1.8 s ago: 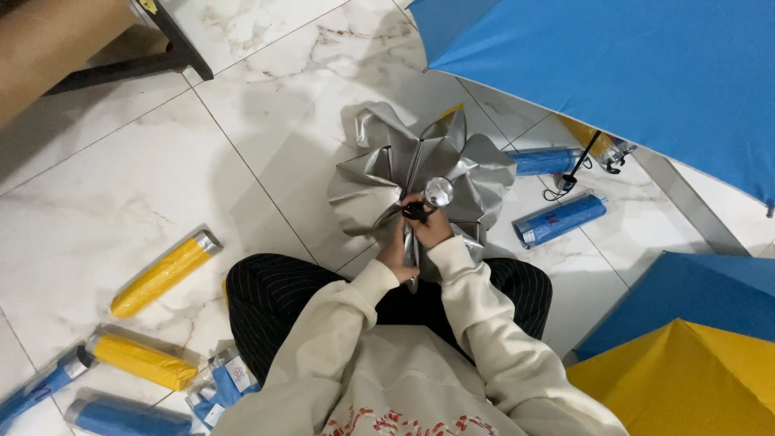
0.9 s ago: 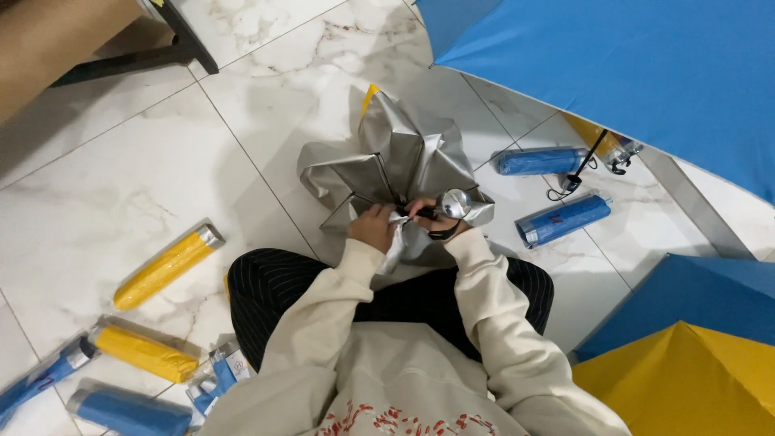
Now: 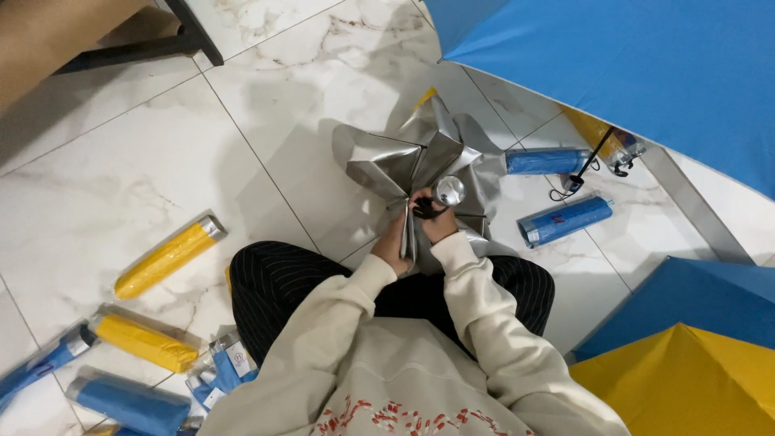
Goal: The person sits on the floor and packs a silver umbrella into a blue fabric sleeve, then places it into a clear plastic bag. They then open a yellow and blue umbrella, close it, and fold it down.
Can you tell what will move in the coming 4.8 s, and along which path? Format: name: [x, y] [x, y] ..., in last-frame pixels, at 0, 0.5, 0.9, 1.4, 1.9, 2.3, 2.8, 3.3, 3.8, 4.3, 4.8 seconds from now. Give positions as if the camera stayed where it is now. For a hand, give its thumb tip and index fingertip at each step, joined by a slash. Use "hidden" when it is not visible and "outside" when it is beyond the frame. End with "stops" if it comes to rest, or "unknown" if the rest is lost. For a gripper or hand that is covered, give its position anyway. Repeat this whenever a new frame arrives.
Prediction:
silver and yellow folding umbrella: [419, 184] [426, 184] [430, 184] [431, 184] [406, 180] [404, 191] [409, 186] [412, 191] [418, 186] [420, 203] [430, 199]
left hand: [412, 254]/[407, 203] [406, 252]/[406, 226] [396, 253]/[391, 242] [388, 248]/[385, 247] [435, 260]/[433, 262] [382, 236]/[383, 219] [373, 223]/[363, 222] [415, 256]/[407, 203] [439, 266]/[428, 226] [403, 240]/[408, 214] [364, 230]/[360, 226]
right hand: [410, 201]/[412, 198] [412, 201]/[411, 194] [419, 193]/[417, 190] [424, 189]/[423, 185] [395, 219]/[391, 206] [411, 197]/[411, 193] [415, 196]/[417, 195] [407, 204]/[409, 194] [416, 194]/[426, 195] [419, 210]/[422, 206] [446, 193]/[450, 189]

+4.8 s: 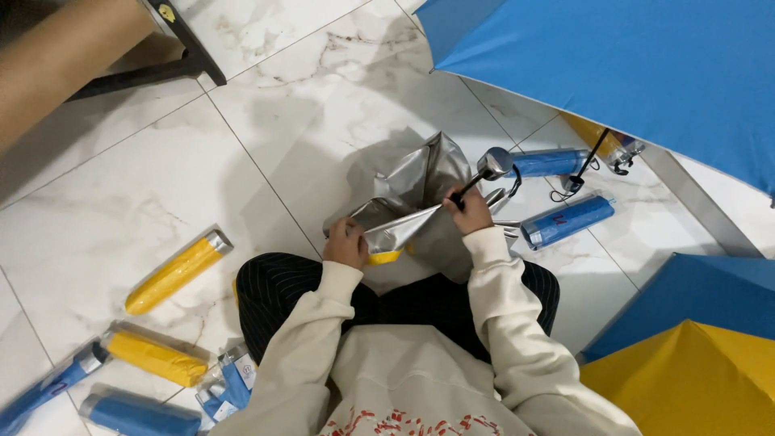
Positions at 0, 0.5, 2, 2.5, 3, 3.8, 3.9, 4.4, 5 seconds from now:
silver and yellow folding umbrella: [430, 206] [419, 203] [435, 215] [434, 217] stops
left hand: [366, 239]/[362, 235] [394, 245]/[365, 195] [393, 252]/[383, 250] [374, 231]/[355, 228] [344, 231]/[336, 228] [339, 225]/[349, 225] [341, 232]/[349, 236] [337, 222]/[345, 222] [340, 236]/[330, 240]
right hand: [445, 199]/[449, 195] [411, 215]/[414, 216] [432, 201]/[438, 200] [439, 208]/[442, 208] [431, 215]/[434, 214] [442, 212]/[445, 211] [436, 213]/[439, 213] [444, 214]/[446, 212] [434, 210]/[438, 209]

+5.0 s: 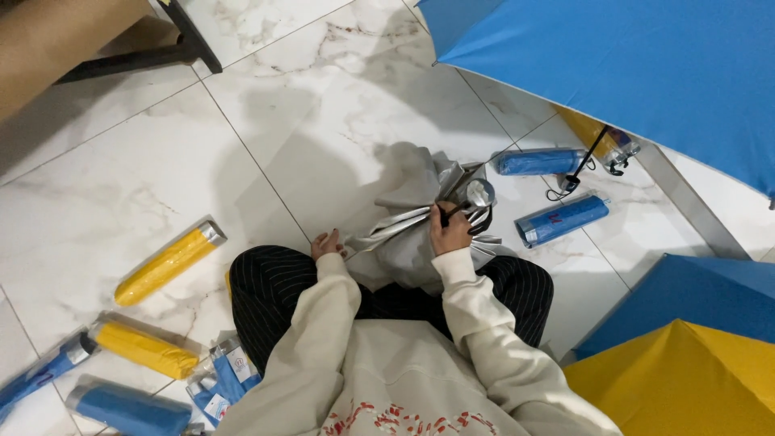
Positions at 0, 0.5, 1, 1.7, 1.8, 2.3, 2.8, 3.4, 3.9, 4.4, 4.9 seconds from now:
silver and yellow folding umbrella: [429, 213] [440, 200] [440, 204] [419, 195] [424, 201] [436, 203] [444, 198] [445, 189] [417, 194] [407, 215] [425, 205]
left hand: [338, 228]/[328, 232] [412, 252]/[407, 240] [399, 240]/[396, 236] [431, 249]/[431, 238] [416, 235]/[413, 217] [393, 211]/[390, 209] [431, 252]/[429, 233] [439, 233]/[426, 207] [436, 247]/[416, 229] [442, 264]/[426, 245] [413, 253]/[403, 257]
right hand: [436, 204]/[439, 203] [435, 188]/[439, 189] [445, 190]/[448, 189] [414, 213]/[422, 208] [425, 211]/[432, 210] [445, 203]/[449, 201] [448, 200]/[451, 200] [449, 194]/[451, 193] [420, 220]/[442, 196] [435, 208]/[439, 211] [454, 196]/[458, 199]

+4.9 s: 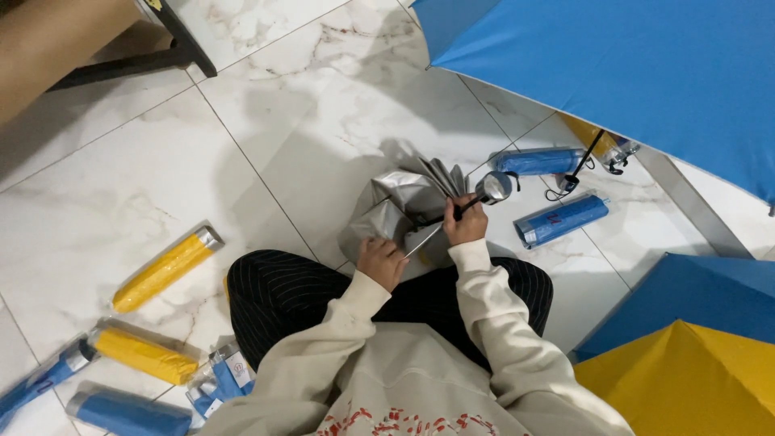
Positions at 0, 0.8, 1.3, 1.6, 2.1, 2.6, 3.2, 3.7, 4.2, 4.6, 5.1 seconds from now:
silver and yellow folding umbrella: [420, 211] [425, 208] [430, 197] [424, 211] [431, 213] [440, 212] [437, 224] [437, 230] [435, 223] [443, 234] [440, 226]
left hand: [409, 259]/[399, 263] [422, 275]/[428, 216] [449, 272]/[446, 267] [426, 241]/[431, 221] [403, 242]/[399, 240] [404, 245]/[400, 243] [390, 222]/[383, 197] [453, 288]/[446, 282] [383, 282]/[397, 212] [386, 273]/[405, 215] [391, 222]/[392, 207]
right hand: [449, 201]/[453, 205] [422, 210]/[438, 208] [433, 200]/[440, 195] [426, 212]/[430, 210] [446, 203]/[448, 201] [454, 206]/[460, 204] [452, 221]/[456, 223] [474, 215]/[476, 222] [493, 207]/[494, 215] stops

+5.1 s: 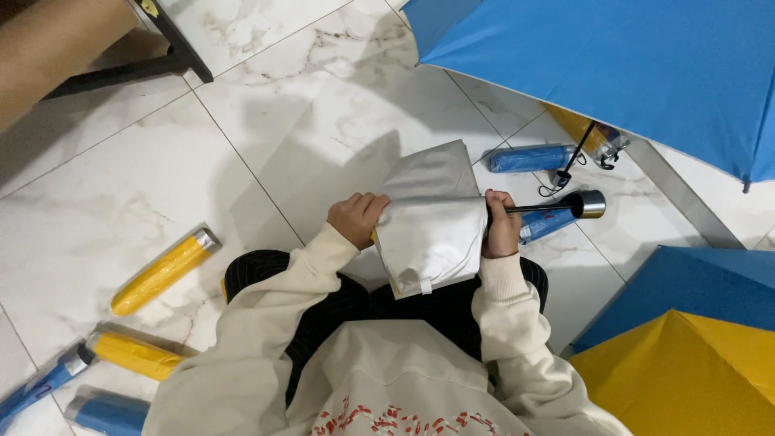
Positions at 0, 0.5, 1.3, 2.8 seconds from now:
silver and yellow folding umbrella: [434, 218] [398, 213] [408, 234] [422, 237]
left hand: [385, 216]/[386, 200] [343, 211]/[350, 185] [349, 268]/[375, 189] [365, 242]/[376, 226]
right hand: [491, 195]/[490, 202] [483, 224]/[485, 189] [462, 209]/[462, 208] [462, 248]/[452, 223]

